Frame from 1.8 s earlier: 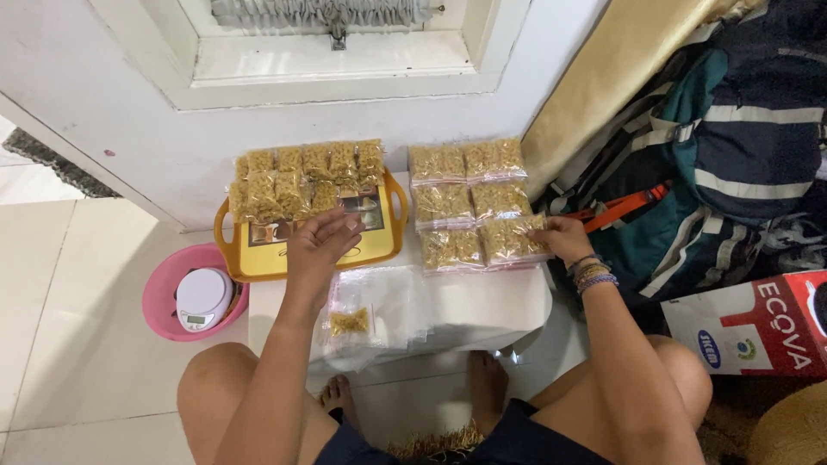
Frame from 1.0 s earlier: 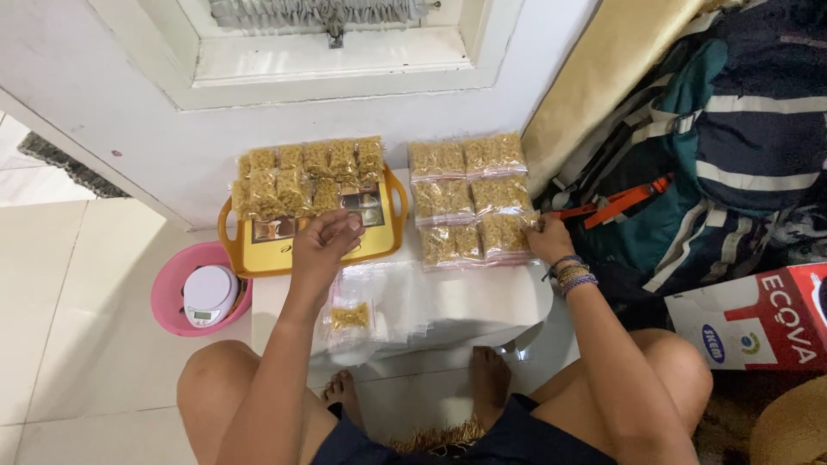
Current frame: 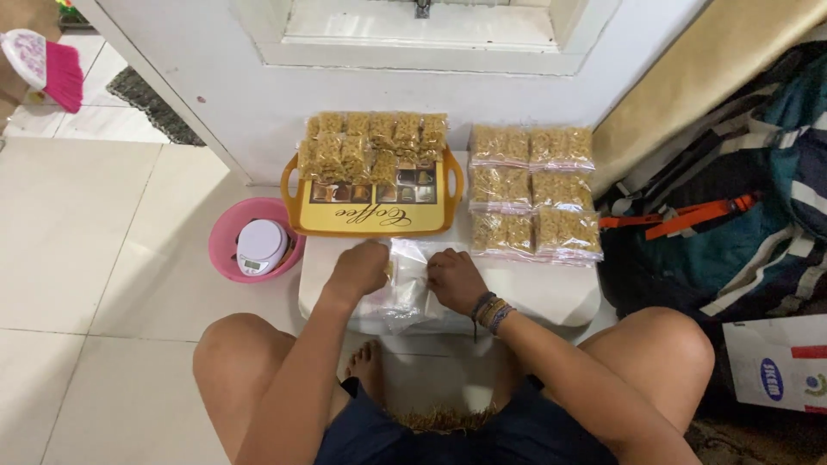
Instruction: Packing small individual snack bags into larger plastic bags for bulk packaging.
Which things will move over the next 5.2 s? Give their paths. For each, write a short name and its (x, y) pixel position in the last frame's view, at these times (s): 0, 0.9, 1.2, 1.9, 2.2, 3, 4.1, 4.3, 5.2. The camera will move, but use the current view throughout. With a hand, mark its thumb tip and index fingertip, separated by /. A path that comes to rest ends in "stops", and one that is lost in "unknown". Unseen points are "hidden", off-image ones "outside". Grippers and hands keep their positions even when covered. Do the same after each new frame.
clear zip bag being packed: (413, 278) (448, 250) (448, 222) (458, 237) (454, 239) (443, 226) (356, 142) (349, 139) (383, 158)
small yellow snack packet: (384, 168) (384, 168) (384, 168) (384, 168) (384, 168) (384, 168) hidden hidden (478, 192)
small thinly filled snack packet: (386, 270) (403, 277) (409, 279) stops
left hand: (378, 275)/(378, 262) (370, 266)/(370, 253) (447, 260)/(427, 227) (449, 232)/(453, 230) (444, 232)/(446, 225) (433, 218)/(436, 221) (321, 146)/(318, 141) (321, 144)/(317, 138) (372, 172)/(372, 162)
right hand: (427, 282)/(433, 283) (472, 232)/(467, 226) (476, 224)/(476, 217) (466, 220)/(473, 184) (476, 210)/(471, 210) (472, 220)/(470, 214) (378, 172)/(379, 174) (377, 182)/(391, 197) (477, 189)/(484, 180)

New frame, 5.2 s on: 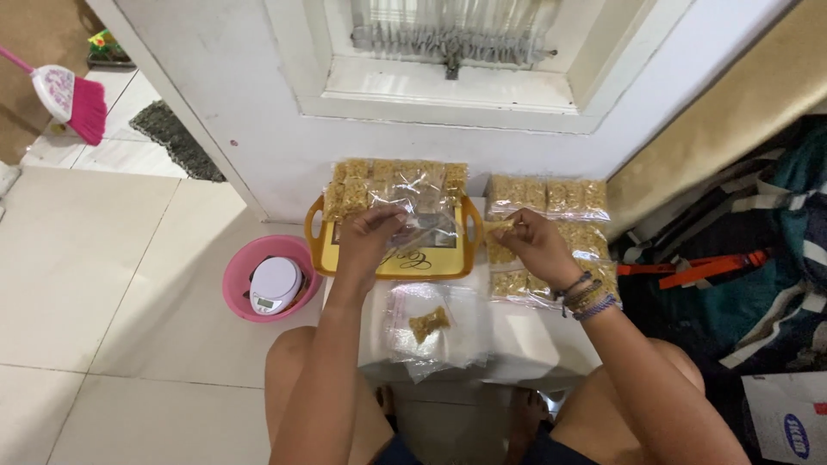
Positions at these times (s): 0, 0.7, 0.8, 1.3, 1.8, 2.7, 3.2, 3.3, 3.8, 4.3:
clear zip bag being packed: (416, 207) (447, 233) (449, 232) (449, 236) (451, 238) (461, 257) (465, 259) (465, 259) (466, 263) (471, 264)
small yellow snack packet: (501, 240) (541, 231) (541, 230) (534, 241) (525, 250) (493, 256) (486, 261) (485, 261) (482, 267) (482, 277)
left hand: (405, 219)/(406, 209) (437, 245)/(441, 231) (439, 246)/(442, 232) (442, 244)/(443, 231) (444, 246)/(444, 233) (467, 262)/(464, 249) (461, 248)/(464, 250) (461, 245)/(463, 250) (455, 248)/(459, 263) (462, 250)/(469, 247)
right hand: (501, 238)/(507, 229) (509, 233)/(525, 235) (516, 231)/(527, 238) (521, 229)/(534, 247) (513, 244)/(514, 233) (493, 269)/(491, 241) (492, 263)/(488, 244) (490, 269)/(488, 248) (500, 262)/(491, 252) (500, 266)/(488, 260)

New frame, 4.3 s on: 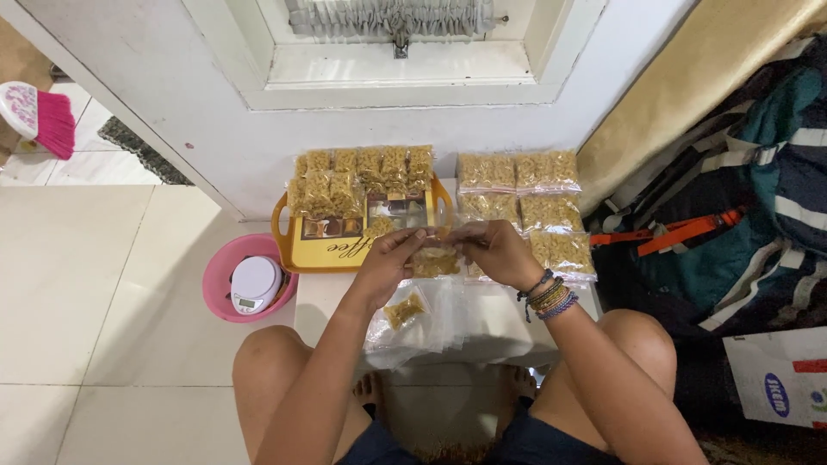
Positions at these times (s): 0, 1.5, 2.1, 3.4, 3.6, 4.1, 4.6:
clear zip bag being packed: (433, 248) (371, 193) (368, 194) (410, 229) (410, 230) (411, 230) (414, 239)
small yellow snack packet: (434, 262) (374, 218) (370, 218) (411, 253) stops
small yellow snack packet: (380, 227) hidden (455, 228) (479, 218) (481, 225) (483, 227) (484, 232)
left hand: (422, 235)/(430, 231) (372, 210)/(368, 205) (367, 210)/(364, 201) (409, 238)/(412, 220) (406, 236)/(410, 220) (403, 227)/(408, 216) (401, 226)/(412, 217)
right hand: (462, 248)/(449, 242) (389, 241)/(392, 228) (448, 234)/(458, 214) (475, 211)/(482, 212) (482, 216)/(487, 218) (479, 210)/(482, 224) (479, 225)/(480, 217)

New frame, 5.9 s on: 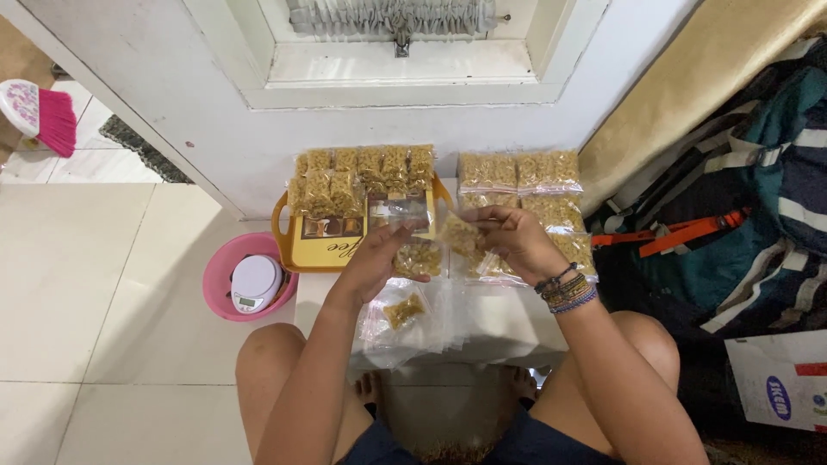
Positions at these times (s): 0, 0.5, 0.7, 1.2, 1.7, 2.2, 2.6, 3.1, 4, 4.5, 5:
clear zip bag being packed: (416, 243) (422, 239) (423, 239) (432, 247) (436, 251) (432, 248) (432, 249) (426, 246) (419, 234) (335, 188) (259, 170)
small yellow snack packet: (417, 258) (422, 260) (427, 261) (432, 264) (433, 269) (434, 267) (432, 265) (427, 266) (419, 254) (339, 220) (279, 193)
small yellow snack packet: (461, 235) (449, 226) (452, 226) (442, 232) (435, 242) (426, 241) (428, 241) (421, 238) (415, 224) (325, 195) (251, 181)
left hand: (409, 224)/(424, 224) (424, 217)/(431, 228) (425, 255)/(426, 232) (427, 244)/(433, 235) (414, 207)/(438, 228) (428, 244)/(437, 241) (420, 219)/(441, 236) (434, 250)/(436, 235) (394, 207)/(402, 228) (293, 179)/(305, 185) (204, 167)/(237, 183)
right hand: (482, 242)/(468, 216) (476, 234)/(474, 207) (479, 229)/(479, 207) (497, 213)/(468, 214) (485, 220)/(462, 222) (472, 231)/(459, 227) (467, 243)/(456, 231) (464, 245)/(455, 232) (473, 228)/(466, 208) (421, 241)/(420, 228) (346, 191)/(357, 191)

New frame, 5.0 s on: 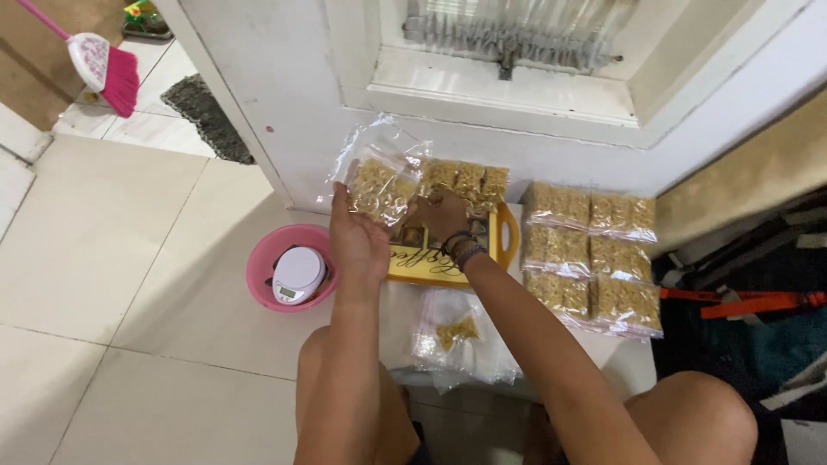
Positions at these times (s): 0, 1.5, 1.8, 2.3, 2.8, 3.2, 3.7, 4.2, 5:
clear zip bag being packed: (380, 176) (486, 241) (498, 252) (498, 259) (503, 266) (501, 264) (509, 270) (518, 275) (517, 276)
small yellow snack packet: (394, 201) (483, 265) (494, 275) (494, 280) (499, 286) (497, 285) (503, 291) (514, 298) (516, 303)
small yellow snack packet: (370, 185) (486, 238) (497, 251) (496, 256) (501, 262) (497, 261) (501, 271) (512, 280) (516, 284)
small yellow snack packet: (437, 196) (567, 259) (570, 266) (577, 256) (571, 257) (566, 251) (548, 263) (528, 260) (513, 256)
left hand: (330, 165)/(355, 185) (476, 229)/(475, 233) (493, 240)/(492, 241) (486, 245)/(486, 250) (497, 241)/(501, 244) (484, 241)/(489, 245) (480, 245)/(484, 252) (509, 241)/(517, 252) (514, 274)/(512, 257)
right hand: (421, 200)/(429, 201) (555, 257)/(576, 267) (572, 246)/(570, 260) (572, 271)/(575, 239) (580, 262)/(583, 244) (593, 259)/(586, 240) (576, 271)/(567, 246) (576, 261)/(558, 251) (564, 275)/(550, 259)

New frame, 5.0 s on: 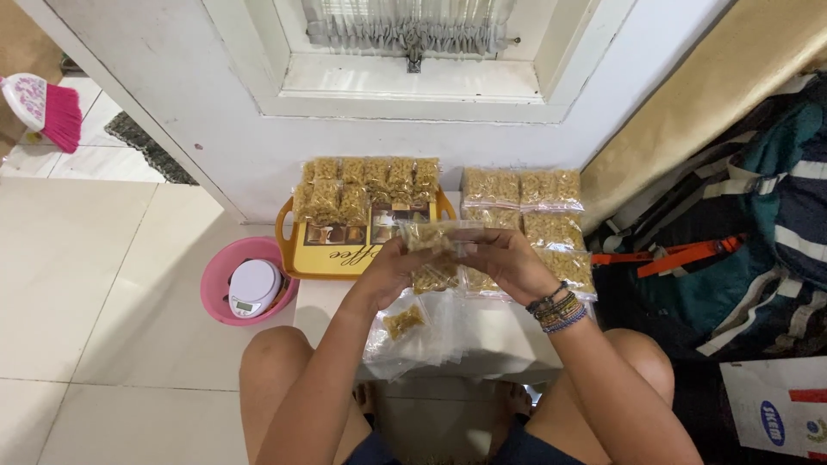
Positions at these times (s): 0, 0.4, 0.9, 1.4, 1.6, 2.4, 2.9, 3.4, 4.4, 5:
left hand: (433, 254)/(434, 238) (431, 257)/(433, 243) (423, 250)/(426, 247) (425, 248)/(429, 243) (420, 247)/(422, 243) (429, 239)/(429, 243) (454, 252)/(430, 256) (439, 254)/(434, 248) (433, 241)/(409, 260) (442, 259)/(436, 245)
right hand: (470, 247)/(458, 233) (475, 246)/(456, 232) (470, 252)/(455, 238) (473, 249)/(458, 238) (485, 233)/(476, 229) (465, 249)/(470, 241) (465, 251)/(467, 242) (470, 247)/(468, 237) (470, 242)/(473, 228) (474, 244)/(475, 227)

